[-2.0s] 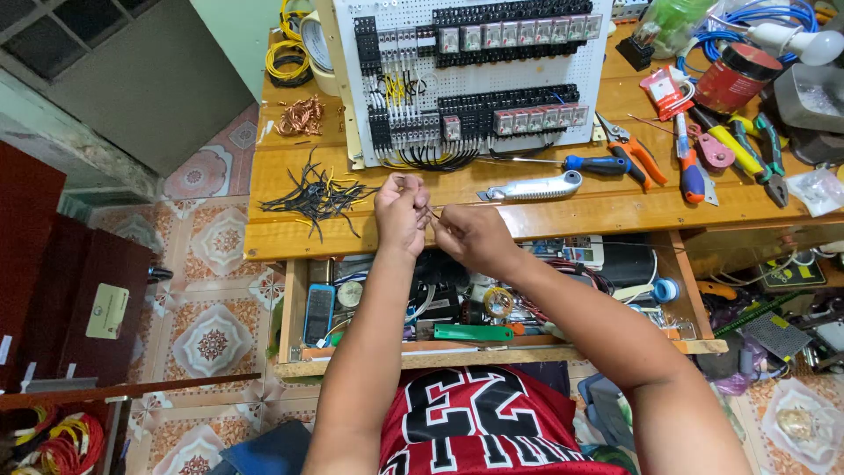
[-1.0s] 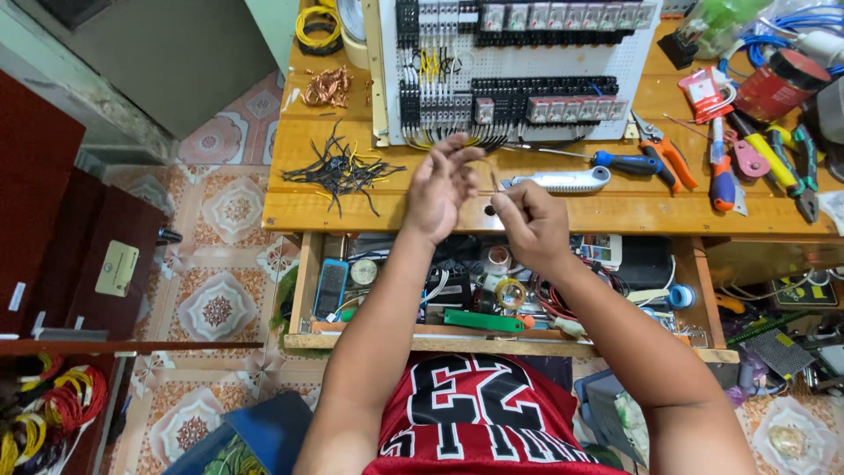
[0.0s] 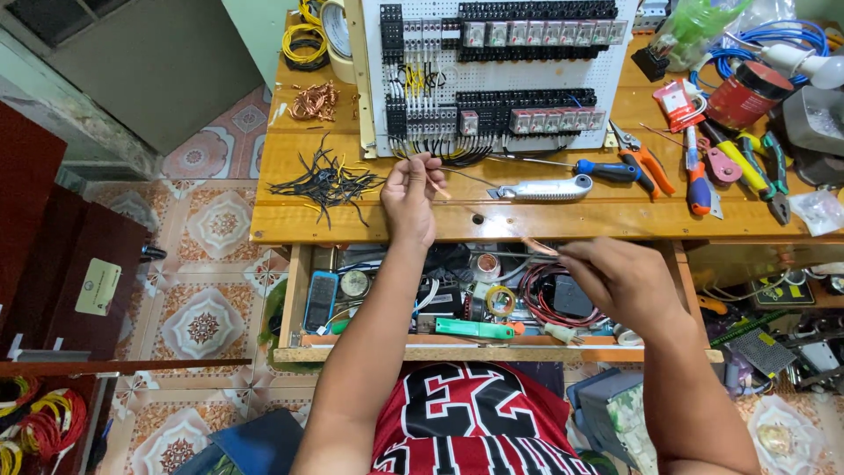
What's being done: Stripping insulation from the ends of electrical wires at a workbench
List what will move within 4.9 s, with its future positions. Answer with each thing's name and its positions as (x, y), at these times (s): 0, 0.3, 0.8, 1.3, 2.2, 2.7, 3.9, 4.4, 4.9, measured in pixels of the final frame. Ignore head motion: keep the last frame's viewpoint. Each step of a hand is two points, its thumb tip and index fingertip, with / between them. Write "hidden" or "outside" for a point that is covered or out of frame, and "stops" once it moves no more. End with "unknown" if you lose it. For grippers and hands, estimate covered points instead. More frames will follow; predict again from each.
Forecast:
thin black wire with exposed copper core: (477, 185) (481, 188) (476, 217) (467, 199) (447, 216) (450, 226) (488, 203) (480, 183) (472, 217)
left hand: (416, 159)/(426, 157) (420, 161)/(431, 161) (473, 196)/(474, 188) (464, 188)/(463, 180) (421, 165)/(435, 180) (406, 164)/(422, 178) (444, 169)/(447, 167) (419, 159)/(428, 162) (467, 197)/(469, 189)
right hand: (563, 260)/(557, 251) (535, 293)/(531, 269) (512, 197)/(494, 175) (468, 203)/(457, 189) (455, 231)/(469, 237) (462, 253)/(477, 268) (538, 188)/(547, 186) (565, 272)/(568, 262) (537, 201)/(527, 181)

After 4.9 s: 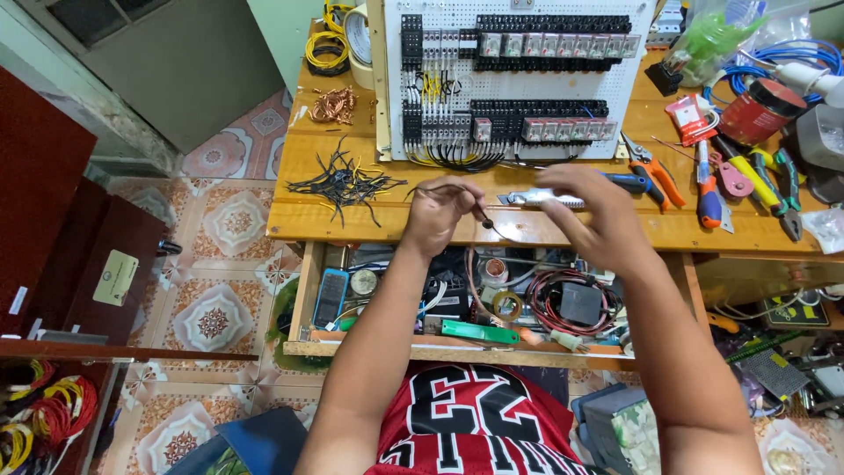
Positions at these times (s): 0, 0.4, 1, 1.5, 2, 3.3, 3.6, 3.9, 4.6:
thin black wire with exposed copper core: (483, 218) (483, 211) (473, 202) (467, 227) (454, 246) (519, 209) (501, 224) (494, 221) (510, 207)
left hand: (478, 198)/(481, 191) (488, 203)/(491, 196) (443, 165)/(456, 175) (441, 170)/(453, 182) (418, 165)/(433, 176) (474, 184)/(499, 160) (467, 179)/(485, 173) (469, 178)/(474, 176) (445, 166)/(453, 160)
right hand: (546, 204)/(538, 183) (480, 213)/(473, 181) (483, 197)/(494, 211) (471, 250)/(489, 263) (475, 300)/(497, 319) (524, 199)/(531, 207) (531, 184)/(533, 193) (564, 166)/(568, 158) (536, 284)/(540, 280)

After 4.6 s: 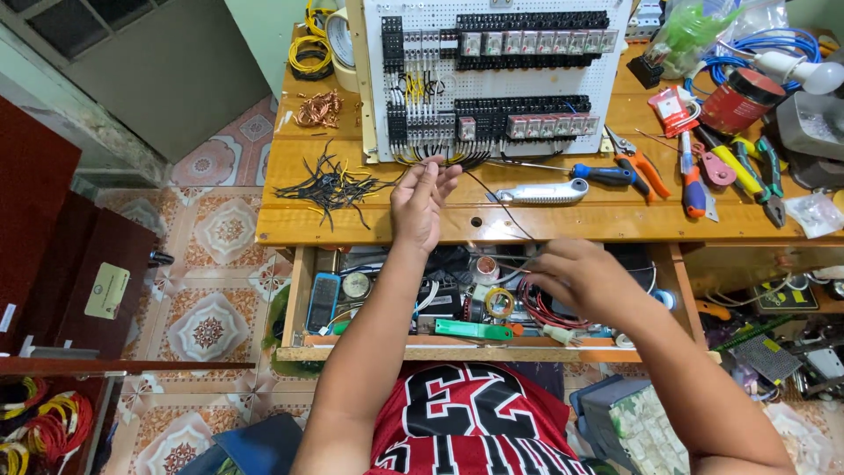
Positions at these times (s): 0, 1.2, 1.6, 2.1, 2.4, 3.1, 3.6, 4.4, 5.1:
thin black wire with exposed copper core: (498, 203) (476, 206) (467, 205) (442, 213) (442, 226) (442, 214) (434, 230) (447, 237) (491, 188)
left hand: (433, 165)/(440, 159) (477, 199)/(474, 197) (435, 167)/(447, 174) (425, 165)/(435, 173) (426, 170)/(436, 176) (401, 158)/(414, 158) (394, 161)/(405, 164) (367, 154)/(380, 155) (449, 172)/(495, 162)
right hand: (526, 279)/(530, 275) (463, 197)/(475, 204) (477, 177)/(478, 187) (453, 218)/(460, 220) (454, 235)/(468, 246) (456, 229)/(461, 228) (452, 250)/(454, 251) (508, 291)/(518, 299) (509, 164)/(504, 162)

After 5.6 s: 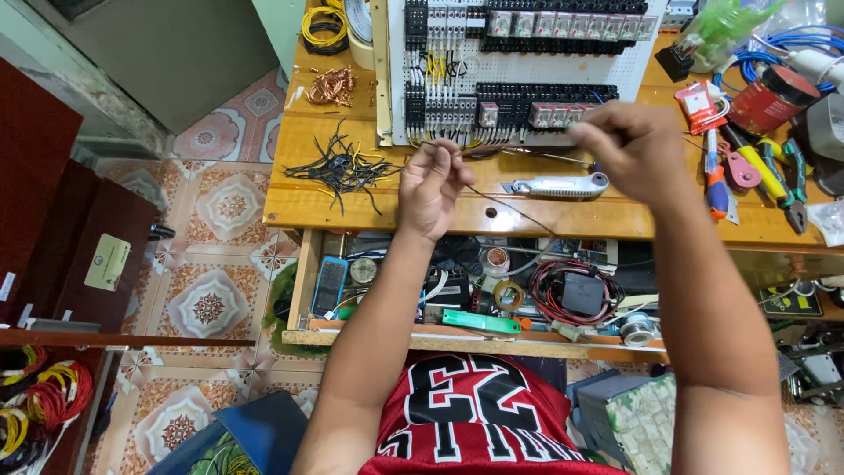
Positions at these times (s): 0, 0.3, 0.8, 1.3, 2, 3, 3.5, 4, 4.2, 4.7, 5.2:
thin black wire with exposed copper core: (494, 199) (459, 207) (469, 206) (494, 208) (495, 205) (452, 218) (436, 231) (517, 203) (513, 197) (499, 205) (480, 245)
left hand: (444, 152)/(455, 149) (410, 140)/(416, 141) (420, 137)/(423, 142) (495, 186)/(493, 173) (499, 195)/(496, 181) (423, 147)/(434, 160) (376, 140)/(389, 148) (478, 175)/(504, 149) (496, 183)/(518, 158) (476, 160)/(487, 172) (470, 163)/(493, 165)
right hand: (568, 129)/(570, 131) (678, 108)/(694, 120) (567, 270)/(568, 274) (496, 190)/(482, 187) (463, 211)/(449, 172) (465, 244)/(477, 251) (473, 298)/(481, 308) (524, 188)/(518, 197) (524, 182)/(516, 201) (530, 182)/(532, 189) (633, 184)/(634, 178)

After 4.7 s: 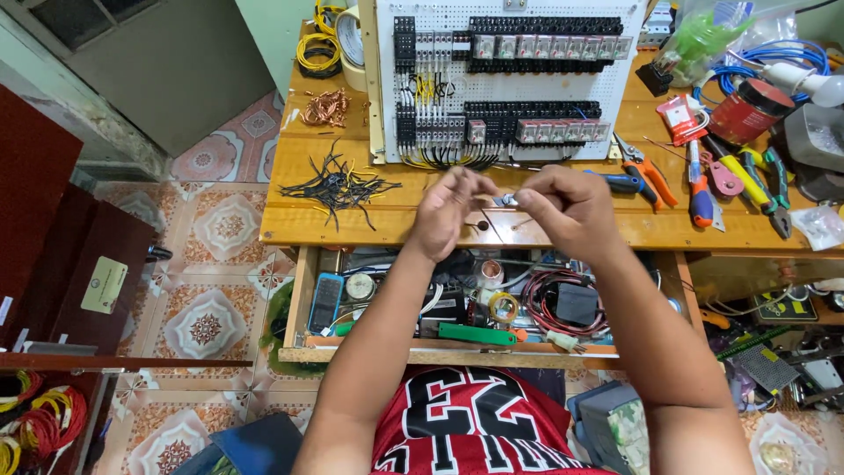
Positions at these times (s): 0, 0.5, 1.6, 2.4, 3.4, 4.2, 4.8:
thin black wire with exposed copper core: (489, 218) (472, 257) (452, 237) (491, 198) (484, 203) (450, 226) (462, 222)
left hand: (466, 175)/(477, 186) (461, 177)/(483, 179) (464, 179)/(470, 179) (490, 190)/(488, 187) (461, 175)/(476, 191) (409, 168)/(421, 178) (389, 158)/(419, 137)
right hand: (517, 195)/(520, 201) (618, 194)/(618, 189) (506, 227)/(498, 217) (502, 207)/(502, 213) (492, 205)/(491, 207) (456, 247)/(467, 263) (459, 230)/(469, 236)

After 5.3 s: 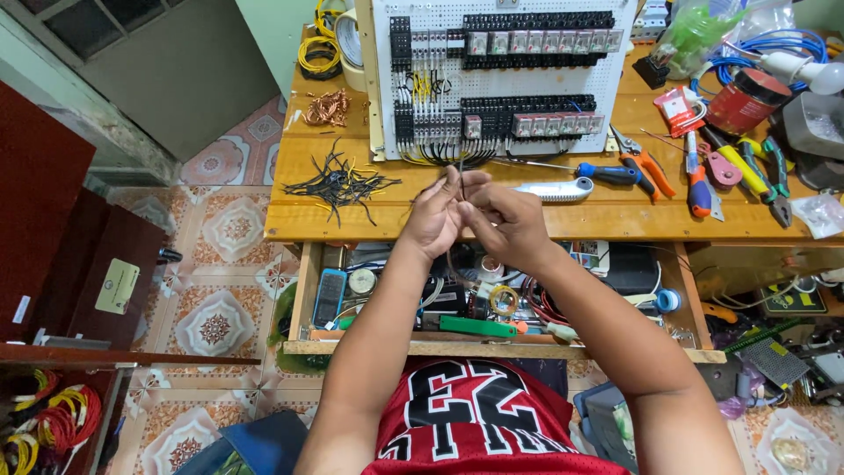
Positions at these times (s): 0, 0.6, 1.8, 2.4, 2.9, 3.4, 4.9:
thin black wire with exposed copper core: (462, 198) (454, 219) (449, 223) (451, 231) (458, 211) (457, 214) (477, 201)
left hand: (452, 169)/(488, 176) (425, 158)/(439, 164) (424, 169)/(434, 175) (410, 161)/(419, 167) (452, 167)/(489, 168) (448, 166)/(453, 163) (460, 173)/(456, 158)
right hand: (461, 204)/(468, 212) (476, 218)/(484, 233) (464, 229)/(455, 252) (505, 288)/(500, 313) (571, 132)/(555, 161) (599, 122)/(580, 143) (498, 189)/(496, 185)

